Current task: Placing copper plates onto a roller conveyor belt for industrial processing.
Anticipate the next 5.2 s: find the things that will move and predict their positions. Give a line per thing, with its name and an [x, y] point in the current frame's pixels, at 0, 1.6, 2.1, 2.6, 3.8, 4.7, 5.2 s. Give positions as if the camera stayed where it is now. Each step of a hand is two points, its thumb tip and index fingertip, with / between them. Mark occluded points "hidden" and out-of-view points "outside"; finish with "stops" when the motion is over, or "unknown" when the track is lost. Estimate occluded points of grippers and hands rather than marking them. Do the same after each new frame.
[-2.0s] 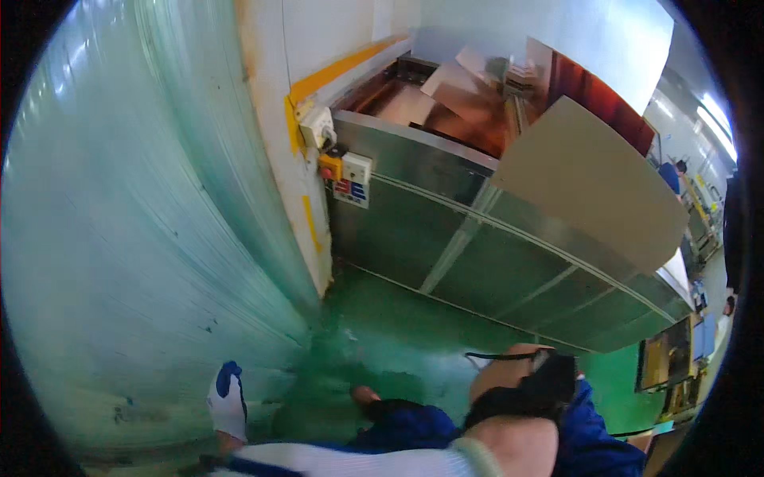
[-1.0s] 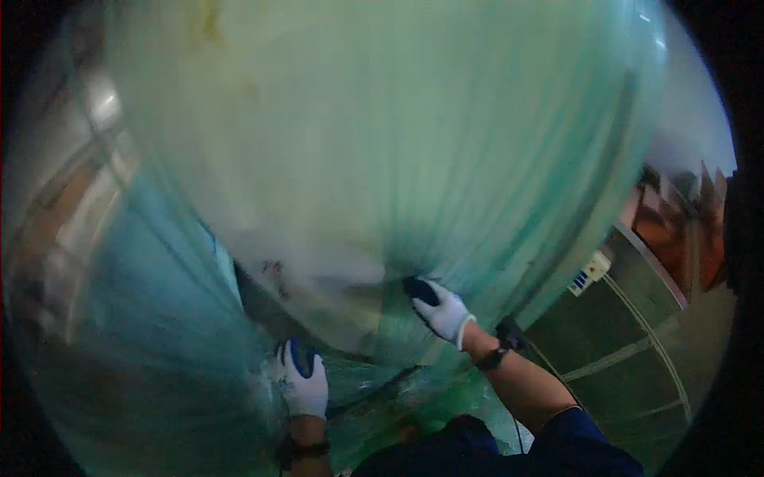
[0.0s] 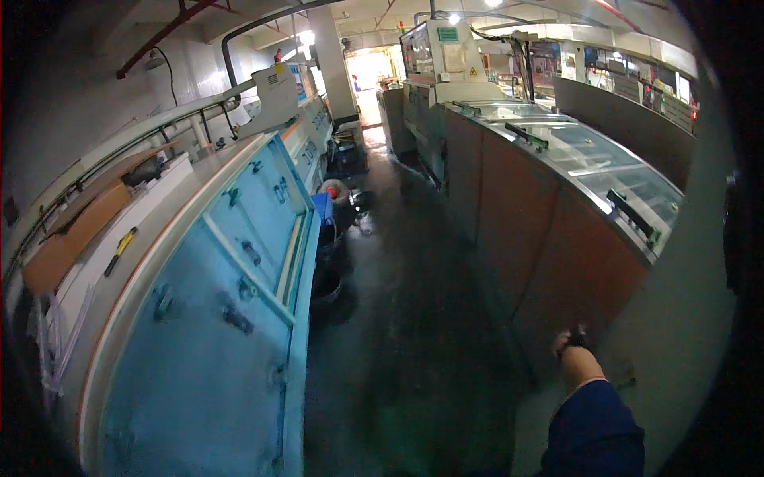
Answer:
blue and white work glove: hidden [351, 153] [365, 134] [357, 118] [355, 111] [357, 114] [354, 107]
left hand: outside [351, 144]/[359, 145] [354, 133]/[354, 133] [355, 119]/[356, 121] [352, 110]/[353, 110] [357, 113]/[357, 114] [353, 107]/[353, 108]
right hand: [563, 346]/[567, 338] [359, 148]/[360, 150] [369, 125]/[371, 127] [358, 117]/[359, 116] [372, 131]/[374, 133] [360, 113]/[360, 113] [354, 105]/[353, 105]

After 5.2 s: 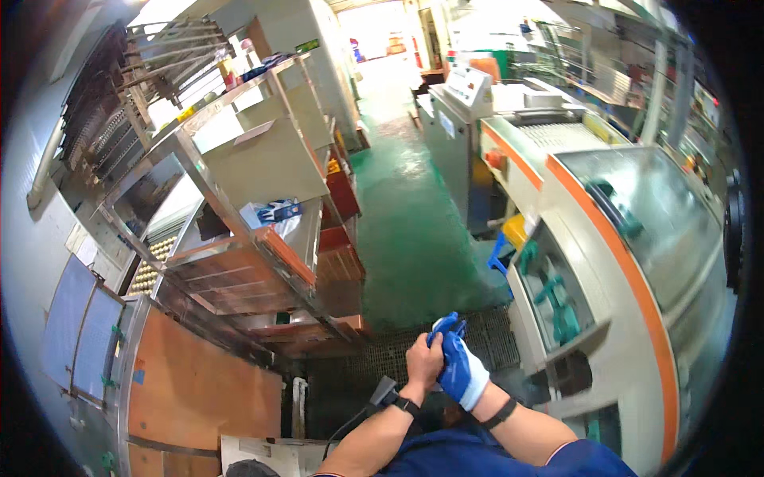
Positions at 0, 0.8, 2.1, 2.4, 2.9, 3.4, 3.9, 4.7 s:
blue and white work glove: [444, 334] [270, 244] hidden hidden hidden hidden hidden hidden
left hand: [441, 333]/[435, 340] [263, 253]/[262, 256] [406, 107]/[407, 109] [427, 86]/[428, 87] [449, 78]/[451, 74] [449, 88]/[451, 81] stops
right hand: [451, 341]/[439, 335] [425, 195]/[423, 200] [435, 110]/[442, 111] [431, 103]/[435, 103] [445, 104]/[447, 105] [441, 110]/[443, 111] stops

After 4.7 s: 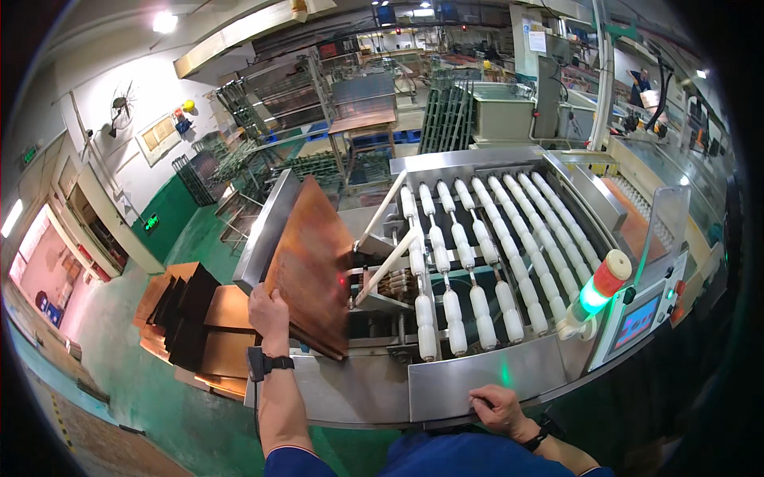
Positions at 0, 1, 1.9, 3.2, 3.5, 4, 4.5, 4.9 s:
copper plate: [310, 265] [417, 246] [633, 223] stops
copper plate: hidden [316, 256] [316, 256] [316, 256] [316, 256] [317, 268] [319, 264] [321, 270]
left hand: [276, 293]/[264, 286] [466, 272]/[467, 265] [472, 377]/[457, 372] [468, 405]/[454, 403] [444, 389]/[431, 389] [289, 312]/[267, 296] [287, 302]/[276, 289] [268, 295]/[259, 288]
right hand: [476, 402]/[474, 395] [479, 412]/[476, 403] [654, 259]/[655, 254] [645, 245]/[647, 231] [667, 266]/[667, 260] [634, 406]/[637, 400] [592, 425]/[589, 423] [575, 433]/[574, 430]

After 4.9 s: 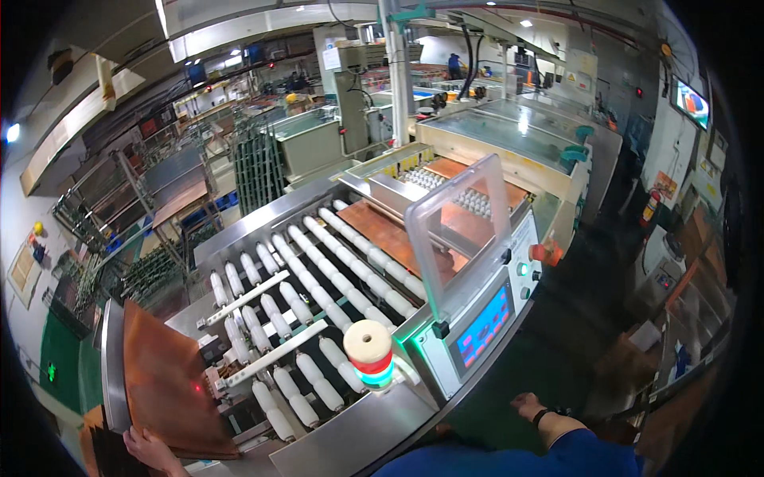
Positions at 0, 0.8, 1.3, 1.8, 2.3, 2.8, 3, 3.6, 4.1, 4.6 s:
copper plate: [170, 388] [173, 386] [168, 386] [165, 390] [164, 389] [162, 390] [162, 391] [165, 389] [163, 392] [178, 374]
left hand: [136, 431]/[127, 427] [147, 436]/[145, 438] [152, 439]/[150, 443] [156, 437]/[157, 439] [165, 441]/[167, 442] [163, 442]/[166, 442] [168, 444]/[170, 444] [177, 441]/[180, 439] [178, 448]/[177, 443] [216, 445]/[214, 440]
right hand: [514, 406]/[511, 404] [488, 417]/[491, 415] [498, 415]/[502, 416] [493, 407]/[494, 413] [499, 412]/[500, 416] [495, 414]/[496, 417] [494, 414]/[495, 416] [495, 407]/[496, 411] [491, 410]/[493, 413] [491, 418]/[494, 415]

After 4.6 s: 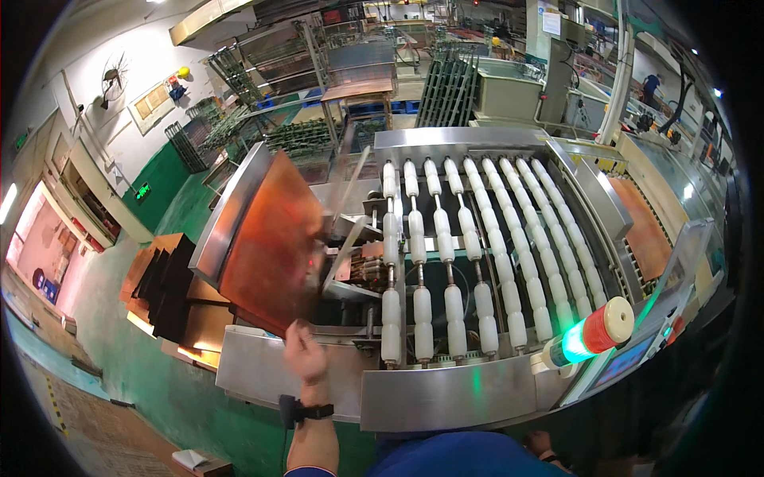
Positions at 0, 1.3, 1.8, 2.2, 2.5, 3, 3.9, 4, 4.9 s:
copper plate: [320, 244] [583, 238] stops
copper plate: [269, 244] [273, 255] [275, 250] [282, 252] stops
stack of copper plates: [269, 244] [272, 254] [274, 249] [285, 252] stops
left hand: [304, 330]/[304, 324] [225, 288]/[219, 275] [234, 288]/[227, 282] [240, 289]/[239, 288] [239, 294]/[236, 289] [242, 302]/[232, 275] [241, 456]/[252, 455] [241, 451]/[251, 451] [284, 419]/[295, 419]
right hand: [524, 442]/[527, 441] outside/[496, 474] outside outside/[445, 470] [441, 476]/[450, 467] outside outside outside outside

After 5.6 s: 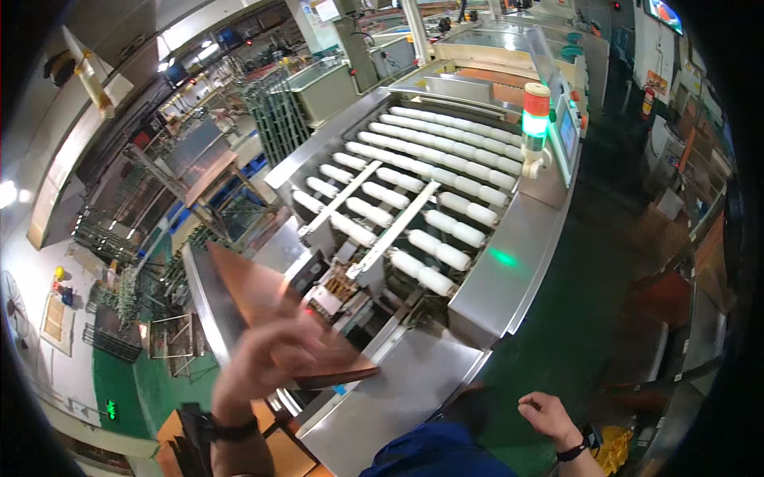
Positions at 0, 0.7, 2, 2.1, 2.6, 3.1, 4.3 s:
copper plate: [281, 316] [274, 316] [283, 323] [284, 328] [290, 327] [294, 320] [354, 249]
stack of copper plates: [281, 316] [272, 318] [279, 328] [281, 332] [284, 331] [288, 325] [294, 328]
left hand: [310, 353]/[314, 327] [205, 232]/[205, 229] [221, 231]/[219, 239] [220, 230]/[218, 239] [215, 239]/[221, 234] [218, 234]/[226, 223] [216, 245]/[214, 246]
right hand: [523, 409]/[523, 405] [312, 382]/[319, 368] [347, 373]/[345, 357] [356, 374]/[351, 357] [365, 376]/[354, 360] [369, 372]/[360, 356] [390, 332]/[406, 317]

